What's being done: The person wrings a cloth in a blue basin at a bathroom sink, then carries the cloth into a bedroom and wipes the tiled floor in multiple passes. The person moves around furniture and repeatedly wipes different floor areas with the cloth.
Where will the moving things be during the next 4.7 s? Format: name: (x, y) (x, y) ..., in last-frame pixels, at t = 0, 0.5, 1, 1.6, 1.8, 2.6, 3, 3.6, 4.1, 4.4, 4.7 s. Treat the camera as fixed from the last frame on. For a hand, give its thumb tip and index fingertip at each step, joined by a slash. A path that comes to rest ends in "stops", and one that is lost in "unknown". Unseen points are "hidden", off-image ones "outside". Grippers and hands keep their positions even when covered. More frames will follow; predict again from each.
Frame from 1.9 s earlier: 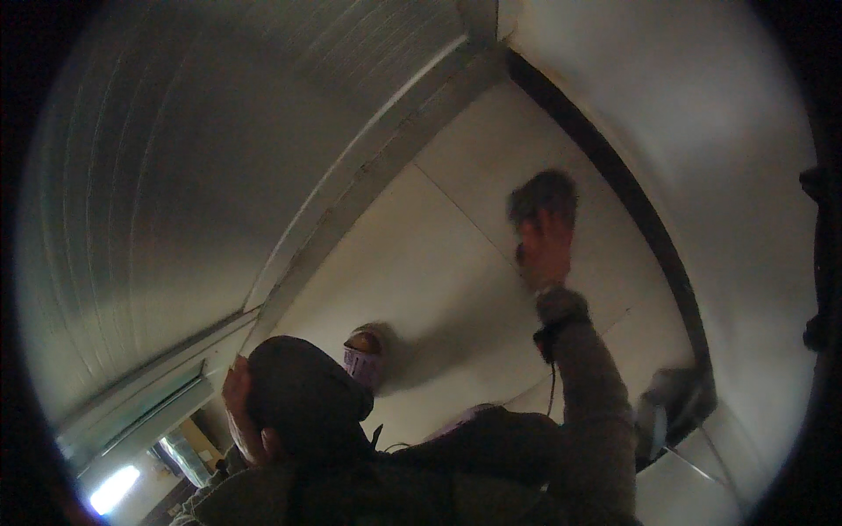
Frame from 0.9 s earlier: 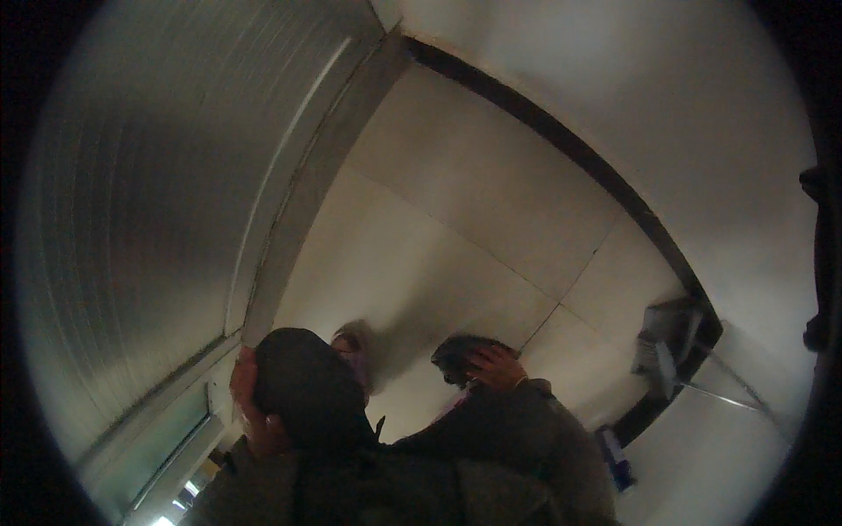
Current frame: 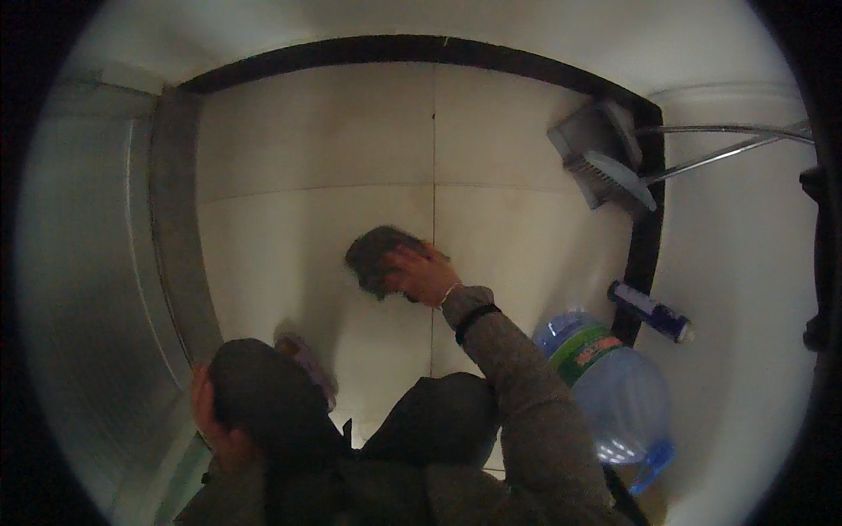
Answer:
dark gray cleaning cloth: (385, 260) (588, 264) (586, 245) (410, 269) (377, 310) (500, 252) (349, 329) (299, 313) (270, 235) (262, 334) (320, 393)
left hand: (231, 427)/(202, 380) (255, 496)/(210, 460) (274, 523)/(240, 502) (247, 455)/(235, 435) (244, 454)/(233, 436) (250, 454)/(238, 436) (255, 464)/(240, 451) (268, 485)/(253, 470) (269, 500)/(257, 483) (260, 496)/(252, 479) (249, 476)/(241, 457)
right hand: (408, 280)/(391, 271) (580, 253)/(595, 252) (590, 255)/(600, 244) (402, 296)/(402, 280) (385, 330)/(375, 321) (477, 262)/(492, 253) (357, 337)/(344, 333) (316, 325)/(302, 324) (278, 259)/(259, 237) (272, 345)/(256, 337) (329, 396)/(317, 399)

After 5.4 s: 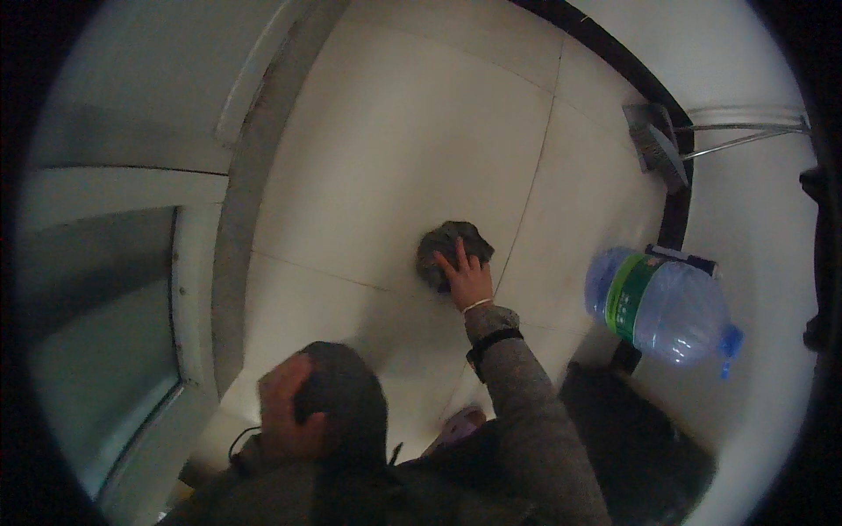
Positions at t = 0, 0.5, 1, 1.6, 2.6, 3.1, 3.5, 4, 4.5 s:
dark gray cleaning cloth: (453, 255) (594, 211) (424, 307) (447, 352) stops
left hand: (325, 415)/(299, 366) (295, 519)/(245, 480) unknown
right hand: (458, 273)/(440, 250) (589, 205)/(596, 188) (430, 326)/(410, 317) (564, 190)/(580, 169) (549, 259)/(554, 239) (532, 296)/(540, 276) (521, 339)/(525, 322) (525, 338)/(528, 338) (483, 387)/(485, 384)

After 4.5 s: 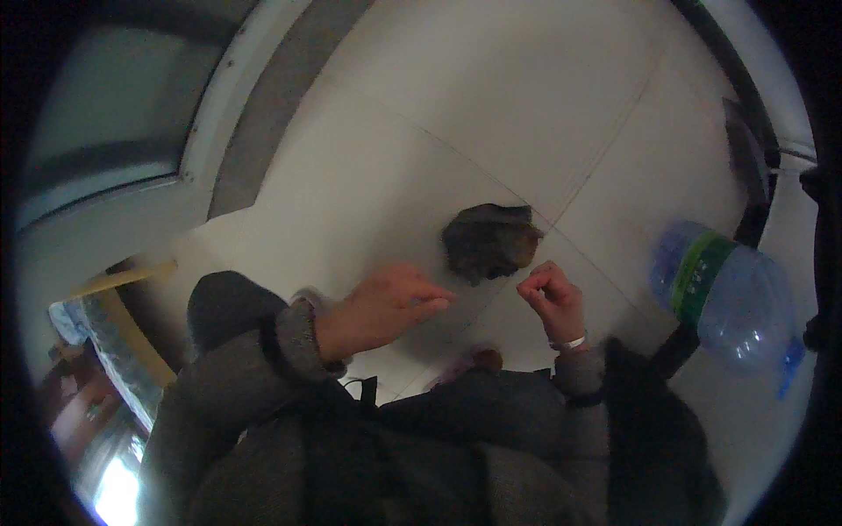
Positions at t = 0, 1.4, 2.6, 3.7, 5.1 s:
dark gray cleaning cloth: (491, 242) (491, 242) (625, 306) (581, 293) (525, 126)
left hand: (438, 309)/(448, 294) (448, 306)/(445, 297) (394, 258)/(388, 254) (374, 233)/(360, 206) (181, 358)/(179, 316)
right hand: (522, 293)/(527, 289) (450, 308)/(464, 301) (615, 289)/(632, 289) (575, 291)/(597, 279) (519, 135)/(519, 101)

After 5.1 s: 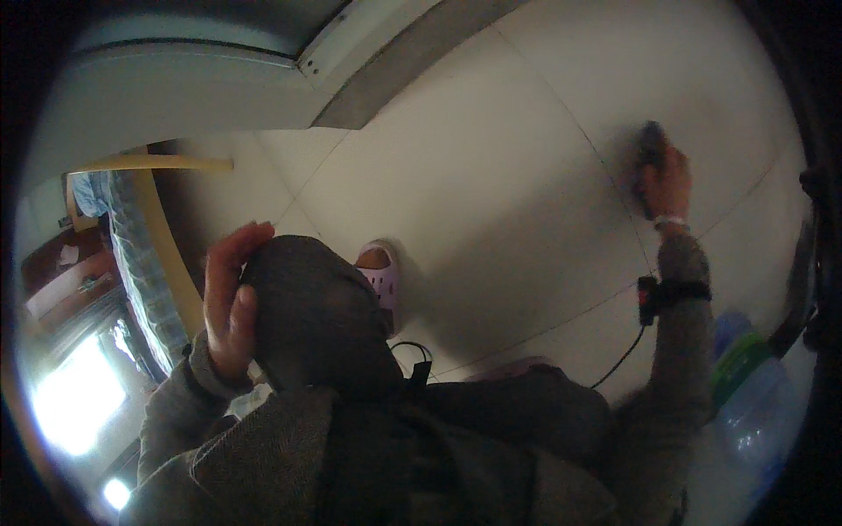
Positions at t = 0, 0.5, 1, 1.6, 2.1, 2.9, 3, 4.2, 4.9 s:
dark gray cleaning cloth: (651, 166) (475, 227) (595, 109) (422, 208) (599, 127) (565, 190) (559, 192) (537, 441) (633, 362)
left hand: (249, 289)/(253, 231) (250, 297)/(258, 243) (245, 303)/(250, 253) (252, 277)/(260, 231) (285, 280)/(287, 231) (276, 369)/(280, 333) (274, 377)/(278, 343) (325, 495)/(313, 458) (321, 439)/(319, 408)
right hand: (647, 173)/(659, 142) (464, 245)/(448, 229) (581, 94)/(603, 75) (407, 230)/(396, 215) (601, 154)/(596, 121) (557, 211)/(559, 176) (544, 215)/(547, 182) (526, 436)/(552, 423) (639, 356)/(654, 357)

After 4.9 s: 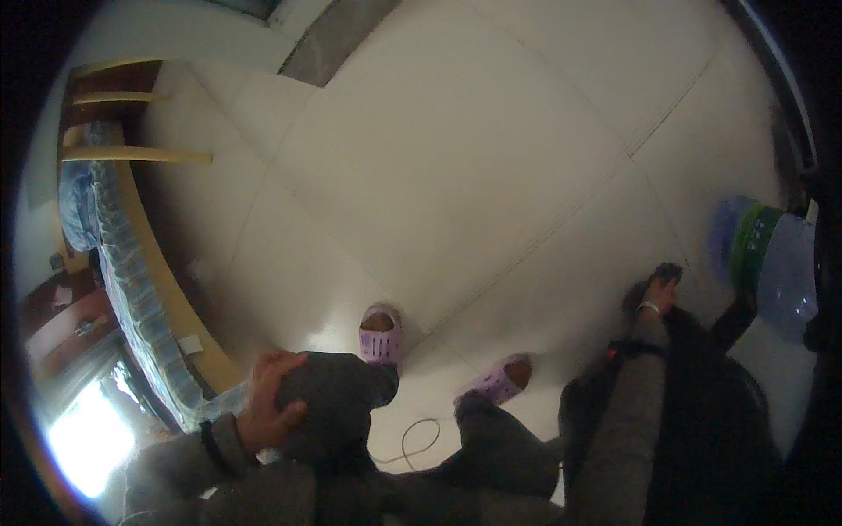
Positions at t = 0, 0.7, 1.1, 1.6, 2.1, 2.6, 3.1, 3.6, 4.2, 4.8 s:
dark gray cleaning cloth: (653, 288) (569, 237) (608, 274) (609, 274) (611, 274) stops
left hand: (304, 399)/(300, 359) (424, 203)/(437, 181) (459, 183)/(485, 160) (474, 232)/(511, 227) (448, 236)/(488, 238) (435, 208)/(478, 201) (439, 227)/(480, 223) (442, 221)/(461, 203) (458, 225)/(458, 216) (438, 219)/(444, 209)
right hand: (657, 279)/(673, 277) (573, 242)/(591, 215) (606, 269)/(630, 248) (608, 268)/(631, 248) (612, 268)/(632, 248) stops

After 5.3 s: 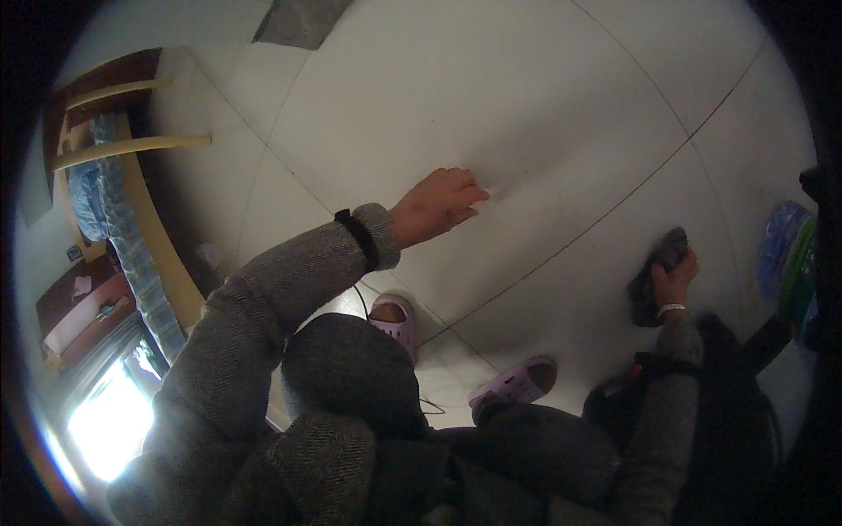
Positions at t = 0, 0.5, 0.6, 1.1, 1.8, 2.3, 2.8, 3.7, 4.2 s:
left hand: (472, 211)/(483, 198) (465, 200)/(464, 192) (446, 195)/(447, 182) (382, 256)/(401, 232) (453, 237)/(479, 212) (474, 204)/(498, 185) (442, 222)/(462, 210) (438, 205)/(442, 200) (441, 226)/(469, 210)

